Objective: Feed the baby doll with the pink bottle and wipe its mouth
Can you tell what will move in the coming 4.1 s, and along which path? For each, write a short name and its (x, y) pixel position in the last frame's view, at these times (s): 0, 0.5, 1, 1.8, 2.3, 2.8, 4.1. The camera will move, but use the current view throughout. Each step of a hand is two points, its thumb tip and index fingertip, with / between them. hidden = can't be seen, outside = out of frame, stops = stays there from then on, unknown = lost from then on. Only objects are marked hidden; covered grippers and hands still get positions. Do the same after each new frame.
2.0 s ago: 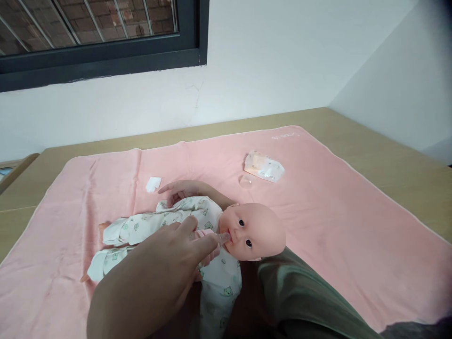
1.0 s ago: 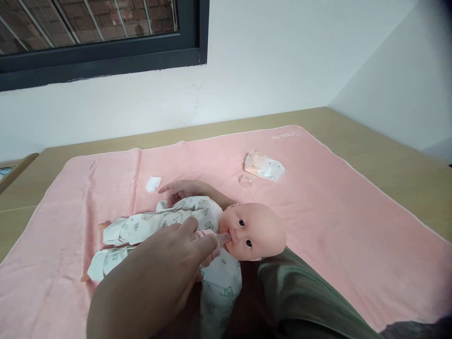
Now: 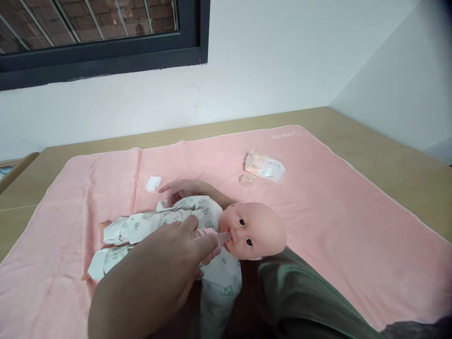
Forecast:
pink baby bottle: (206, 244) (207, 244) (207, 242) (210, 237) (214, 235) (223, 238) (211, 239)
left hand: (182, 259)/(207, 262) (187, 258)/(208, 262) (190, 255)/(206, 260) (187, 245)/(212, 246) (195, 244)/(220, 242) (200, 246)/(230, 246) (195, 250)/(222, 238)

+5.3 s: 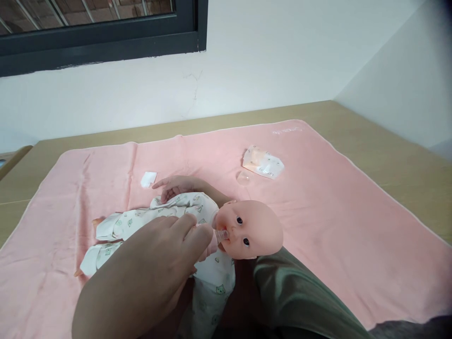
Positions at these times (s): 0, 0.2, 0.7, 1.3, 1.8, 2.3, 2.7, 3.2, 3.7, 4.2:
left hand: (184, 250)/(201, 256) (181, 253)/(204, 257) (173, 254)/(205, 258) (179, 253)/(200, 257) (182, 253)/(201, 256) (180, 248)/(202, 251) (173, 255)/(196, 248) (175, 257)/(195, 234) (179, 251)/(186, 254) (184, 257)/(192, 246)

